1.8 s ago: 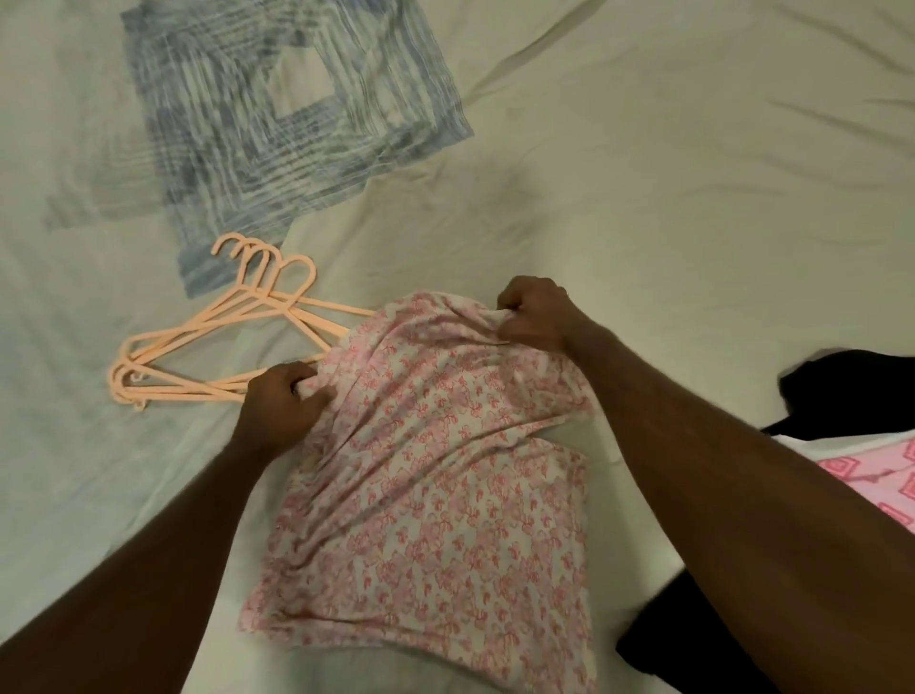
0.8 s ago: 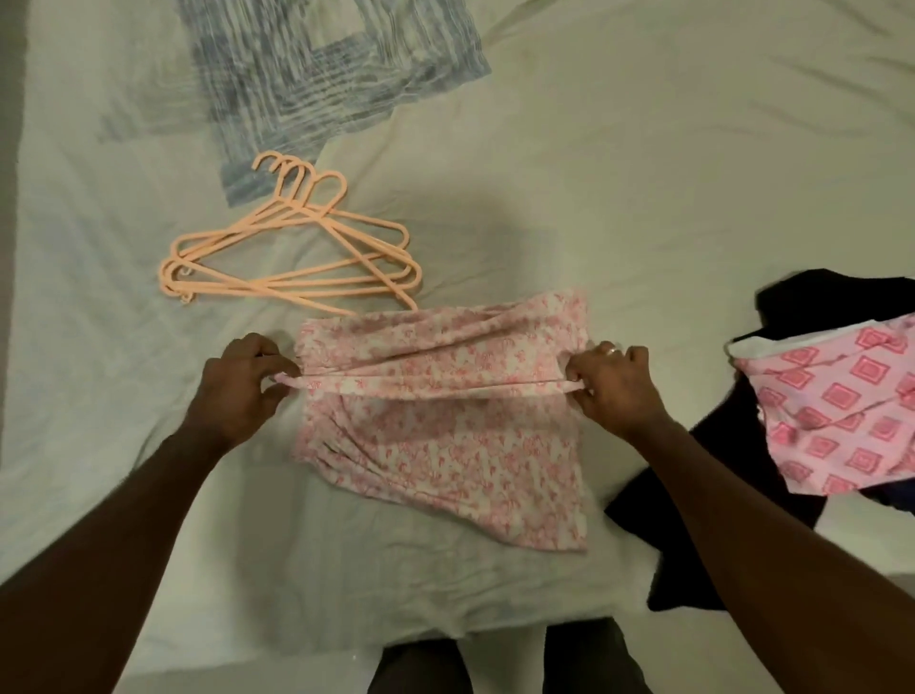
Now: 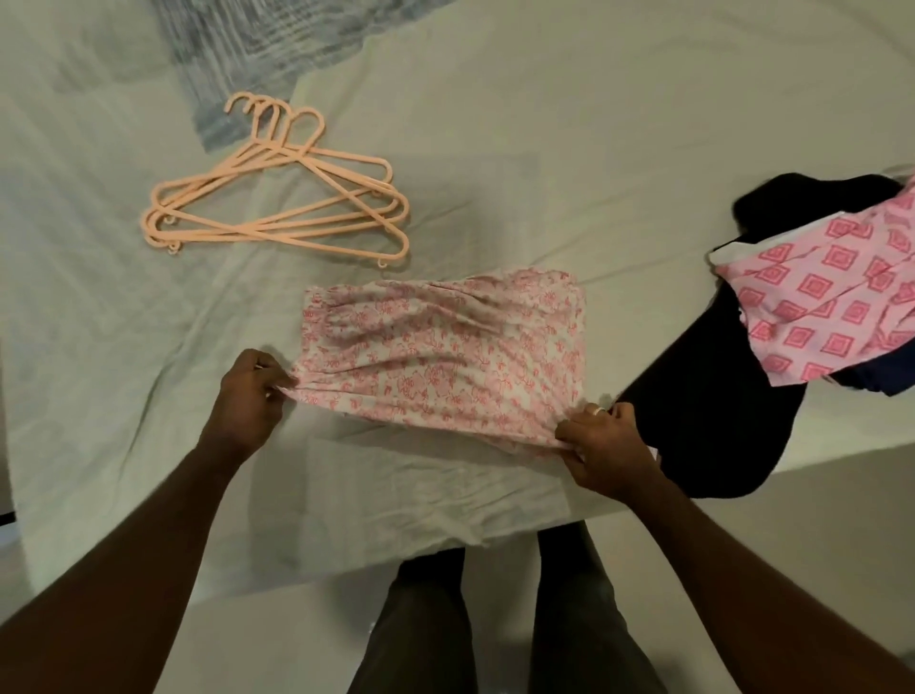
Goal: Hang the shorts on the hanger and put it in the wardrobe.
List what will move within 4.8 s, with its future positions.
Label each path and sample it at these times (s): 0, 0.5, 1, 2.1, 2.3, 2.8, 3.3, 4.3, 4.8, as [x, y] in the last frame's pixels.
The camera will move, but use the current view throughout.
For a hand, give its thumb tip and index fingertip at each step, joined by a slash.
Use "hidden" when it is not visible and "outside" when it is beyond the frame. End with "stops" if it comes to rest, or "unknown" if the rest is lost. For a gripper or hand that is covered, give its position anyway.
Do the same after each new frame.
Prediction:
pink floral shorts: [450, 358] [449, 364] [441, 364] [412, 355] [412, 355] [435, 360] [443, 363] [291, 373] [271, 375]
peach plastic hanger: [286, 203] [286, 203] [286, 203] [282, 233] [254, 288] [221, 362] [276, 376] [295, 386] [281, 374]
left hand: [266, 407]/[288, 391] [324, 350]/[295, 347] [329, 347]/[308, 344] [205, 253]/[163, 222] [154, 232]/[114, 198] [103, 320]/[111, 319] [177, 348]/[174, 341] [186, 363]/[185, 355] [175, 356]/[165, 354]
right hand: [563, 452]/[569, 445] [538, 369]/[578, 361] [535, 357]/[553, 313] [375, 240]/[363, 238] [327, 247]/[317, 252] [265, 354]/[324, 325] [307, 348]/[329, 341] [194, 360]/[153, 379] [319, 384]/[341, 358]

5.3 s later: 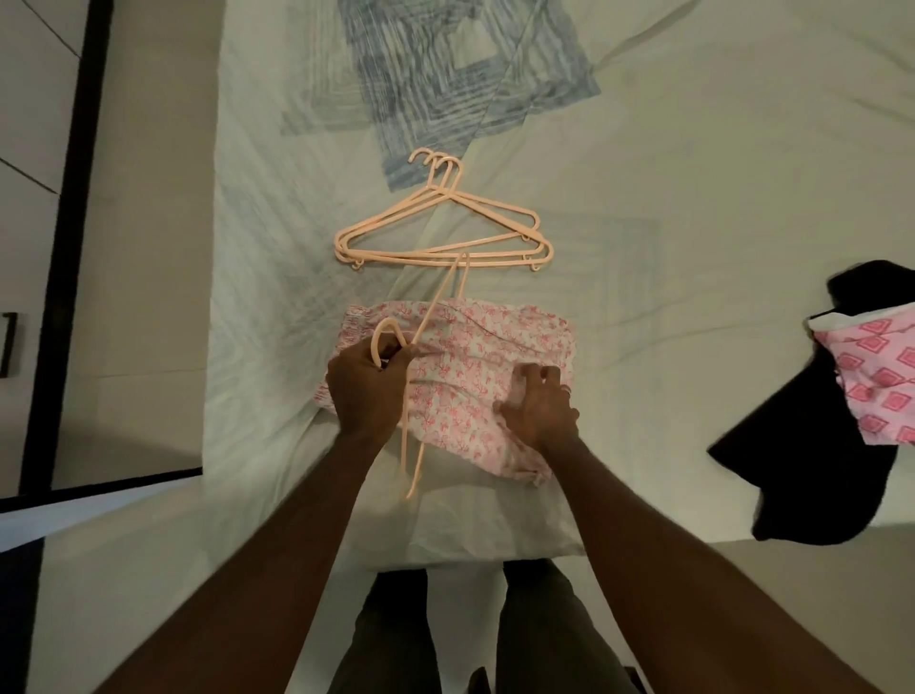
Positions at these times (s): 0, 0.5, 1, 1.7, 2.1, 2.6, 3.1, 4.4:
pink floral shorts: [460, 379] [449, 432] outside hidden hidden hidden hidden hidden
peach plastic hanger: [426, 372] [412, 366] outside hidden hidden hidden hidden hidden
left hand: [416, 342]/[402, 338] [381, 374]/[366, 360] outside unknown
right hand: [496, 403]/[523, 369] [503, 313]/[507, 248] [209, 361]/[230, 328] unknown

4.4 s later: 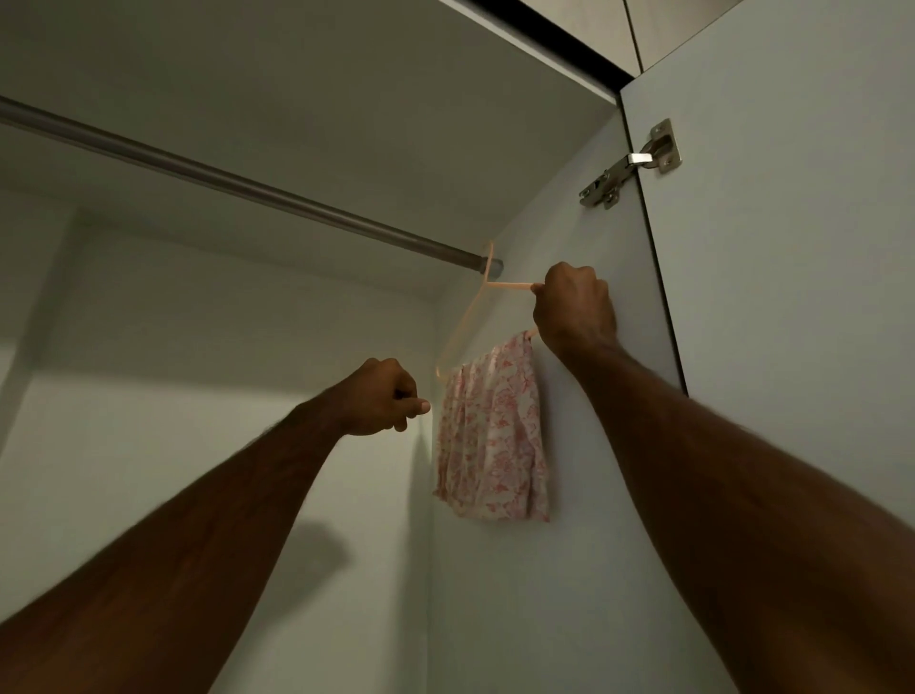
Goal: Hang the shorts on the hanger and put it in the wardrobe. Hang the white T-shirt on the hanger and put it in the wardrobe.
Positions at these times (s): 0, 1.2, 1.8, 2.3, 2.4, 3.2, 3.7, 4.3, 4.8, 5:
peach plastic hanger: [489, 315] [484, 336] hidden hidden hidden hidden hidden hidden hidden hidden
left hand: [426, 404]/[409, 418] [481, 492]/[466, 512] outside unknown
right hand: [541, 283]/[551, 288] [573, 440]/[601, 474] outside unknown

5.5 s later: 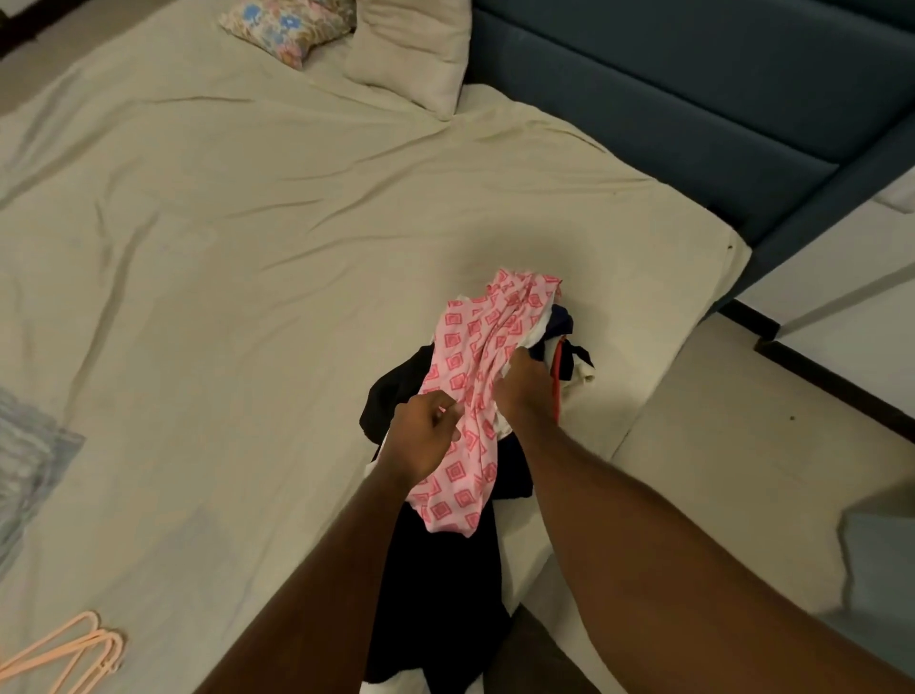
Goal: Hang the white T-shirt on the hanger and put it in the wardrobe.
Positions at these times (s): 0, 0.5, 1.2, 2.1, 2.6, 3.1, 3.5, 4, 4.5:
white sleeveless T-shirt with mountain print: [515, 365] [522, 361] [549, 395] [415, 687] outside outside outside outside outside
pink diamond-patterned garment: [469, 379] [469, 379] [526, 450] [448, 469] stops
left hand: [455, 403]/[459, 416] [476, 409]/[470, 408] [515, 441]/[506, 394] [392, 535]/[411, 464] outside outside outside outside outside
right hand: [506, 373]/[515, 363] [533, 359]/[532, 365] [599, 283]/[589, 298] outside outside outside outside outside outside

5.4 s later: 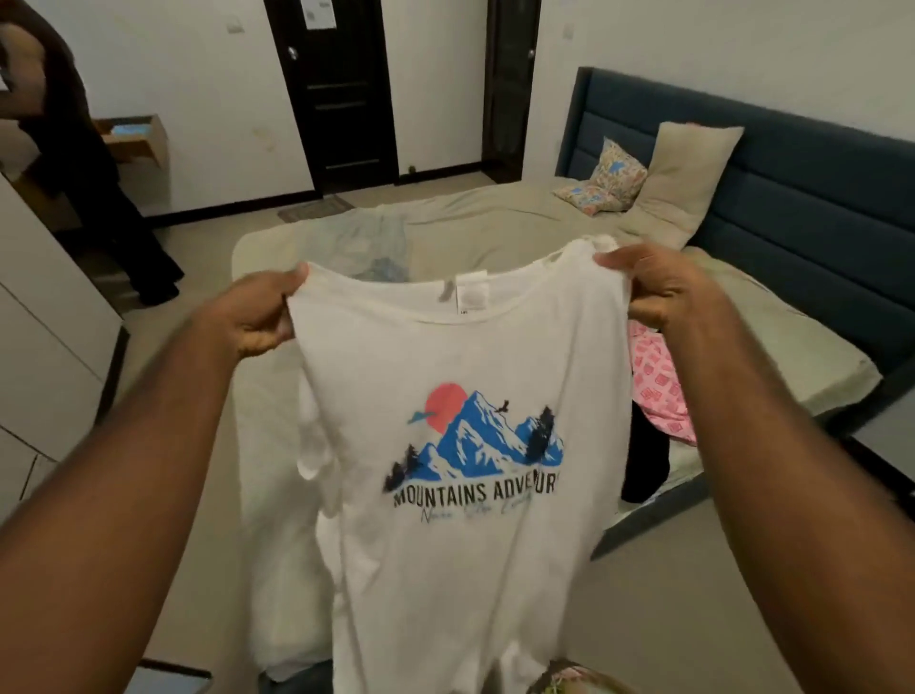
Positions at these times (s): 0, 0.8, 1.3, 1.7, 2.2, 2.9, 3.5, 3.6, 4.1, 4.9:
peach plastic hanger: [383, 386] [383, 386] [383, 386] [383, 386] [381, 385] [426, 359] [441, 375] [437, 377] [411, 383] [422, 382]
white sleeveless T-shirt with mountain print: [465, 479] [470, 442] [458, 444] [450, 456] [449, 456] [445, 445] [446, 444] [446, 441] [446, 446] [447, 449]
left hand: [307, 270]/[325, 285] [387, 387]/[380, 380] [387, 399]/[385, 395] [388, 408]/[377, 404] [390, 408]/[382, 411] [386, 396]/[388, 398] [387, 392]/[373, 382] [388, 391]/[374, 380] [382, 395]/[369, 401] [403, 378]/[408, 379]
right hand: [595, 269]/[588, 253] [535, 364]/[525, 347] [498, 367]/[494, 363] [462, 376]/[459, 369] [420, 377]/[415, 373] [455, 359]/[464, 366] [471, 364]/[481, 374] [463, 366]/[474, 375] [433, 371]/[445, 379] [485, 379]/[498, 381]

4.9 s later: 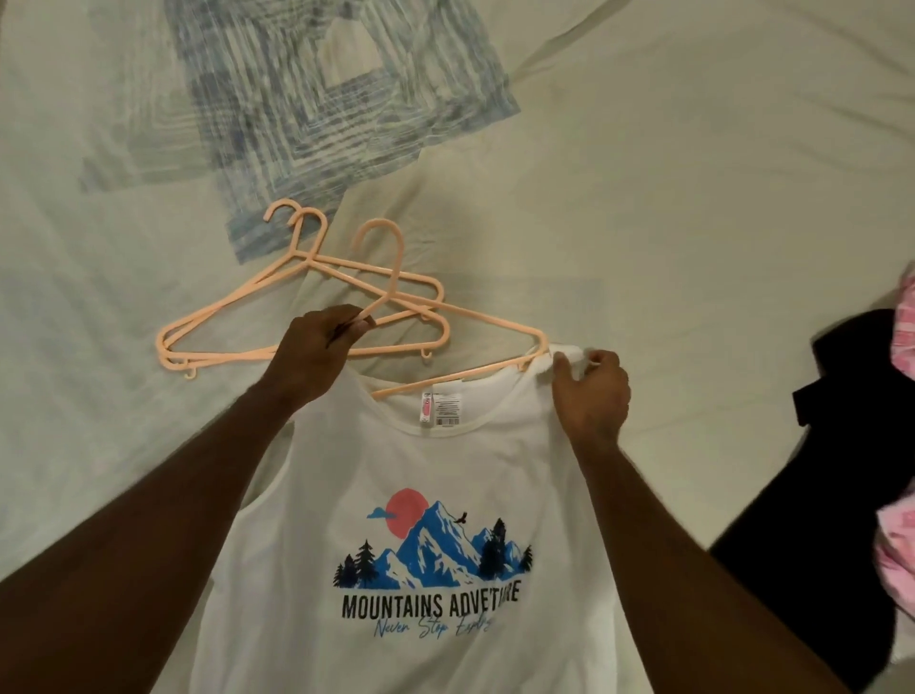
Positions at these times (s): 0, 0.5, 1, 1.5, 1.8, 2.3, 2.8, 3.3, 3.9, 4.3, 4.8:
peach plastic hanger: [407, 343] [399, 346] [413, 370] [451, 373] [481, 359] [745, 582] hidden hidden hidden hidden hidden
white sleeveless T-shirt with mountain print: [422, 547] [433, 550] [432, 556] [425, 570] [448, 607] outside hidden hidden hidden hidden hidden
left hand: [363, 323]/[377, 324] [354, 331]/[367, 332] [361, 350]/[375, 351] [414, 346]/[436, 346] [435, 325]/[459, 329] [531, 354]/[526, 392] unknown
right hand: [560, 357]/[585, 360] [592, 352]/[572, 352] [568, 350]/[561, 332] [552, 350]/[554, 324] [625, 342]/[625, 365] outside unknown

